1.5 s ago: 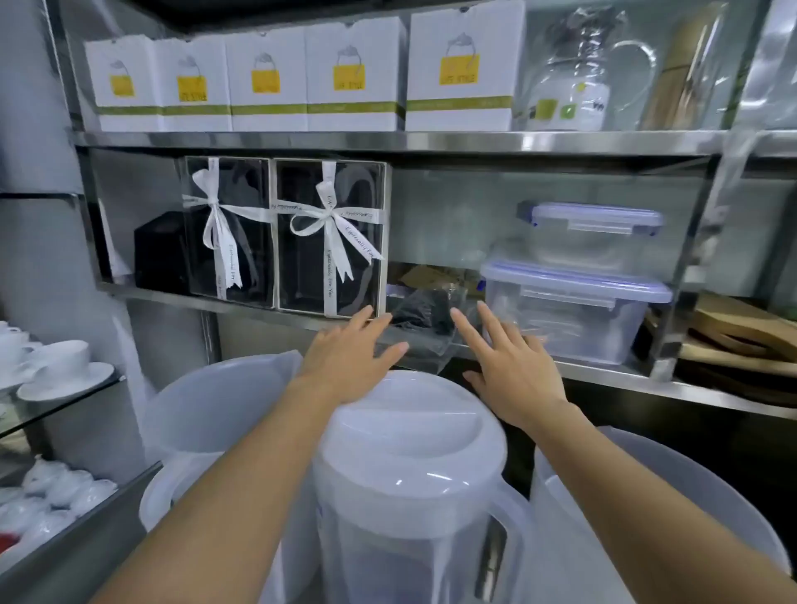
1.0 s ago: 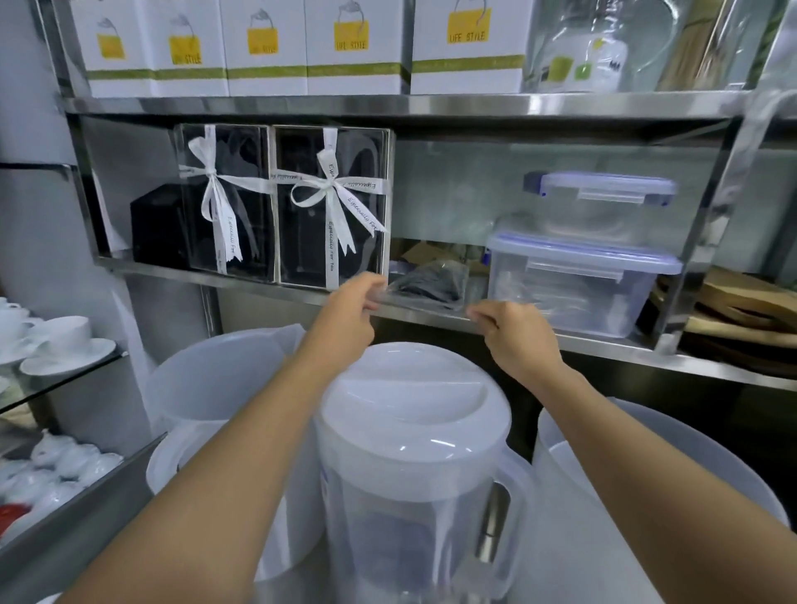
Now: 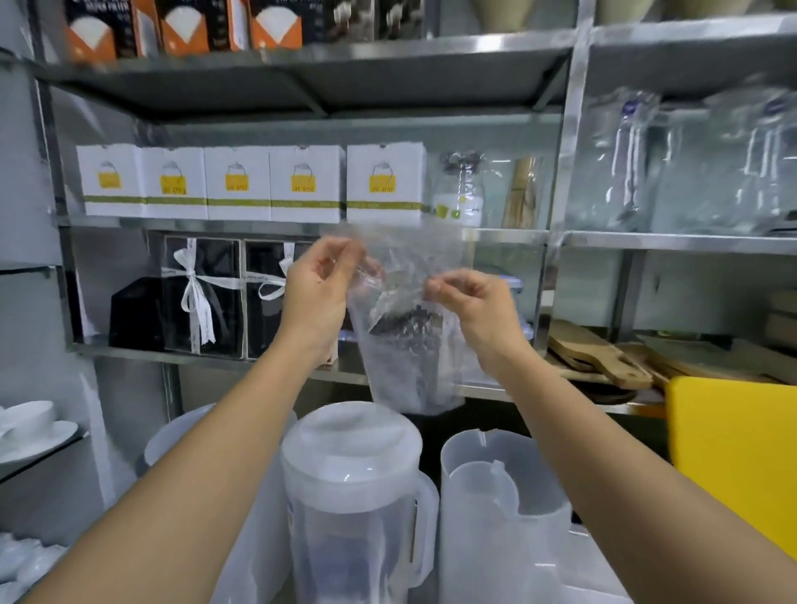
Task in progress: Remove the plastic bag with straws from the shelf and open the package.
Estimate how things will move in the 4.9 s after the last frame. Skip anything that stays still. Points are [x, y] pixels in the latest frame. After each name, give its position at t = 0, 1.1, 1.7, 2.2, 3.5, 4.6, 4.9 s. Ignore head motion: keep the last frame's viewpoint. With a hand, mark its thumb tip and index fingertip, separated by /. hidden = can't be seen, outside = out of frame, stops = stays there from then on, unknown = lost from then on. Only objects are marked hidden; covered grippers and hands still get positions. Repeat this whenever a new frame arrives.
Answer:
clear plastic bag: [406, 318] outside outside outside outside hidden outside
bundle of black straws: [411, 355] outside outside outside outside outside outside
left hand: [365, 239]/[371, 251] outside outside outside outside unknown
right hand: [422, 285]/[423, 287] outside outside outside outside outside outside

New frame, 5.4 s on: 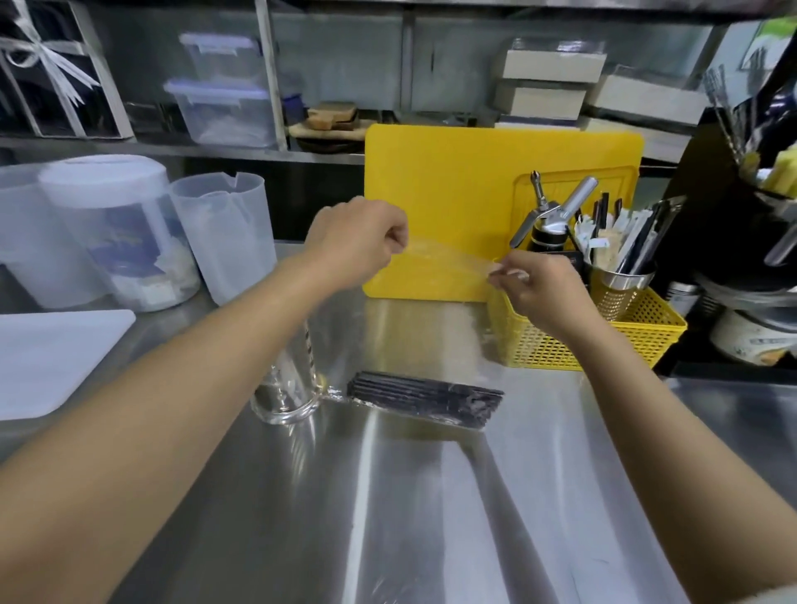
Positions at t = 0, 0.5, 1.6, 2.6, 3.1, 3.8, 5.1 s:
clear plastic bag: [411, 334] [423, 319] [403, 250] [361, 219] [340, 216] [303, 211] [322, 205]
bundle of black straws: [426, 399] [448, 363] [423, 337] [414, 296] [402, 287] [356, 282] [359, 280]
left hand: [397, 242]/[406, 249] [421, 233]/[419, 243] [308, 204]/[247, 156] [245, 198]/[238, 189] [215, 233]/[209, 224] [176, 220]/[117, 187] [255, 161]/[253, 177]
right hand: [491, 275]/[490, 280] [490, 261]/[502, 240] [499, 257]/[498, 263] [473, 202]/[467, 209] [424, 176]/[431, 173] [378, 144]/[394, 152] [441, 192]/[433, 208]

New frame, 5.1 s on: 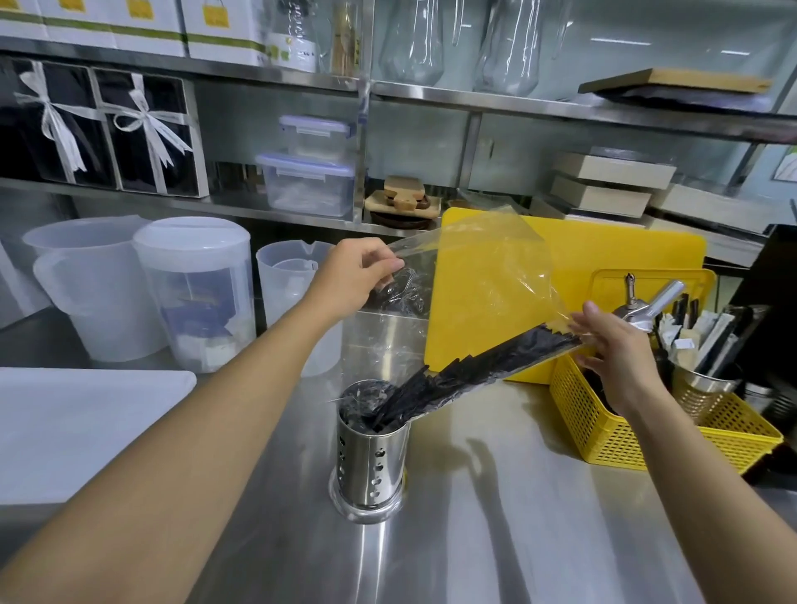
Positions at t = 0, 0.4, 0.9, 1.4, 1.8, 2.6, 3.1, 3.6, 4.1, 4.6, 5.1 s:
clear plastic bag: [458, 305] [462, 308] [442, 294] [362, 299] [339, 301] [353, 294] [365, 272] [361, 269] [376, 231] [438, 158] [637, 262]
bundle of black straws: [471, 374] [470, 376] [470, 363] [433, 342] [416, 350] [393, 398] [383, 401] stops
left hand: [401, 260]/[399, 275] [395, 263]/[394, 276] [368, 263]/[370, 270] [294, 294]/[295, 297] [278, 294]/[280, 298] [278, 283]/[279, 286] [287, 275]/[287, 276] [285, 266]/[282, 271] [292, 222]/[288, 225] [330, 169]/[328, 174] [491, 210]/[488, 217]
right hand: [582, 303]/[565, 315] [578, 322]/[570, 327] [569, 293]/[564, 303] [487, 230]/[486, 243] [453, 205]/[459, 223] [470, 211]/[476, 231] [476, 180]/[481, 202] [470, 191]/[477, 213] [500, 133]/[512, 156] [595, 58]/[603, 91] outside

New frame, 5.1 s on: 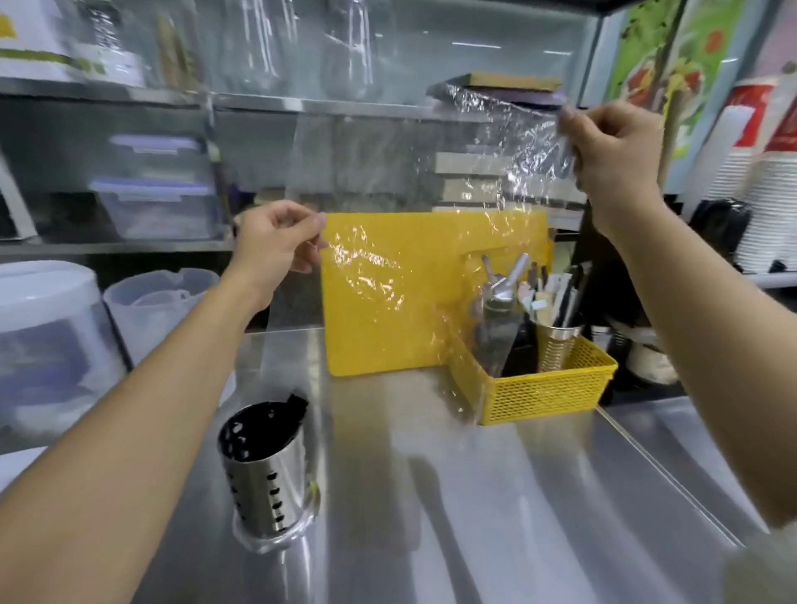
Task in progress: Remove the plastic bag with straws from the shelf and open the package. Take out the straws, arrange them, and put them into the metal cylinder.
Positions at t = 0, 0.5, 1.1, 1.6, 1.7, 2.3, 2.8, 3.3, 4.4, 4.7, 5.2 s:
clear plastic bag: [423, 249] [489, 399] [484, 550] [468, 513] stops
bundle of black straws: [264, 427] [264, 427] [264, 427] [264, 427] [281, 419] [280, 422] [294, 418] [290, 425] [285, 427] [291, 423] [293, 360]
left hand: [324, 216]/[320, 223] [404, 400]/[397, 401] [401, 483]/[394, 470] [323, 404]/[321, 397] [291, 398]/[290, 389] [258, 422]/[254, 393] [289, 418]/[293, 380] [277, 410]/[281, 399] [271, 409]/[267, 395] [275, 408]/[272, 405] [289, 357]/[290, 325]
right hand: [555, 102]/[566, 132] [559, 345]/[565, 364] [558, 452]/[566, 462] [382, 403]/[392, 385] [333, 415]/[344, 384] [272, 424]/[277, 400] [278, 412]/[293, 414] [277, 409]/[284, 404] [273, 393]/[287, 402] [284, 377]/[305, 391] [278, 291]/[289, 304]

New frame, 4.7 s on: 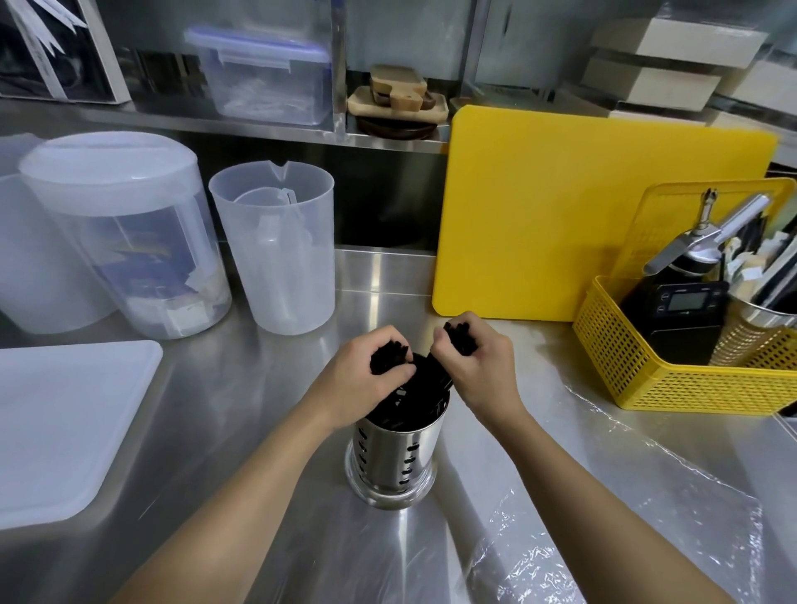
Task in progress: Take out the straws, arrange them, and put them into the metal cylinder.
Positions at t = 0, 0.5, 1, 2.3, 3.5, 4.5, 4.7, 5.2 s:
bundle of black straws: [417, 377] [444, 307] [466, 239] [406, 371] [413, 397] stops
left hand: [417, 366]/[412, 361] [469, 317]/[456, 265] [498, 253]/[477, 242] [449, 333]/[452, 327] [458, 354]/[468, 347] [458, 372]/[469, 359] [461, 375]/[475, 361] [463, 383]/[472, 368]
right hand: [433, 331]/[450, 349] [460, 216]/[468, 237] [473, 148]/[490, 174] [434, 297]/[446, 320] [427, 295]/[420, 312] [467, 276]/[453, 297] [484, 266]/[469, 277] [460, 283]/[449, 302]

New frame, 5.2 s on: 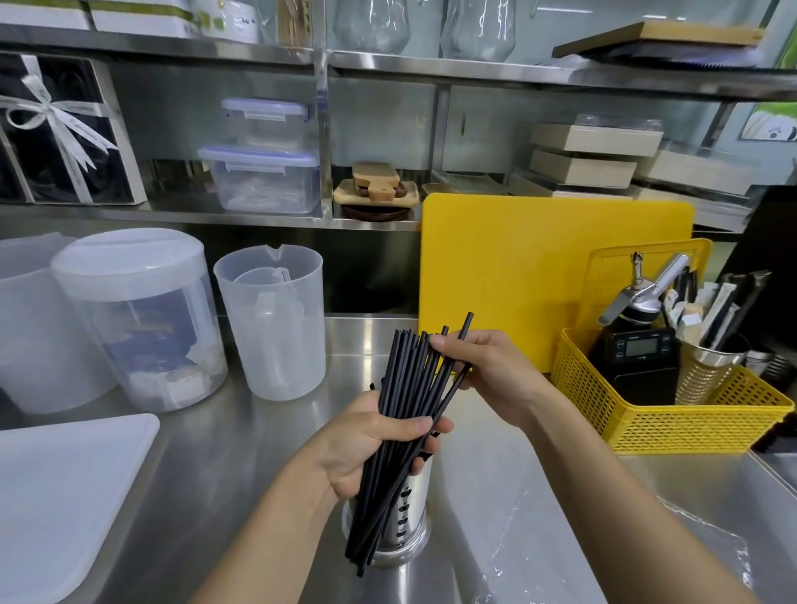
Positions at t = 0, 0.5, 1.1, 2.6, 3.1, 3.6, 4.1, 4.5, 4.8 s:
bundle of black straws: [394, 442] [383, 453] [362, 452] [375, 439] [374, 439] [372, 441] [360, 453] [364, 435] [367, 431]
small bunch of black straws: [436, 392] [438, 383] [510, 346] [468, 404] [467, 415] [464, 406] [504, 360] [493, 397] [446, 413]
left hand: [436, 429]/[444, 415] [425, 442]/[443, 424] [412, 439]/[438, 420] [418, 406]/[423, 403] [411, 402]/[416, 397] [412, 407]/[411, 400] [407, 423]/[415, 406] [405, 393]/[425, 381] [409, 385]/[415, 385]
right hand: [429, 341]/[422, 359] [453, 312]/[453, 330] [535, 269]/[524, 278] [428, 339]/[422, 348] [418, 359]/[427, 370] [423, 340]/[445, 354] [513, 287]/[514, 303] [478, 318]/[486, 332] [389, 349]/[413, 364]

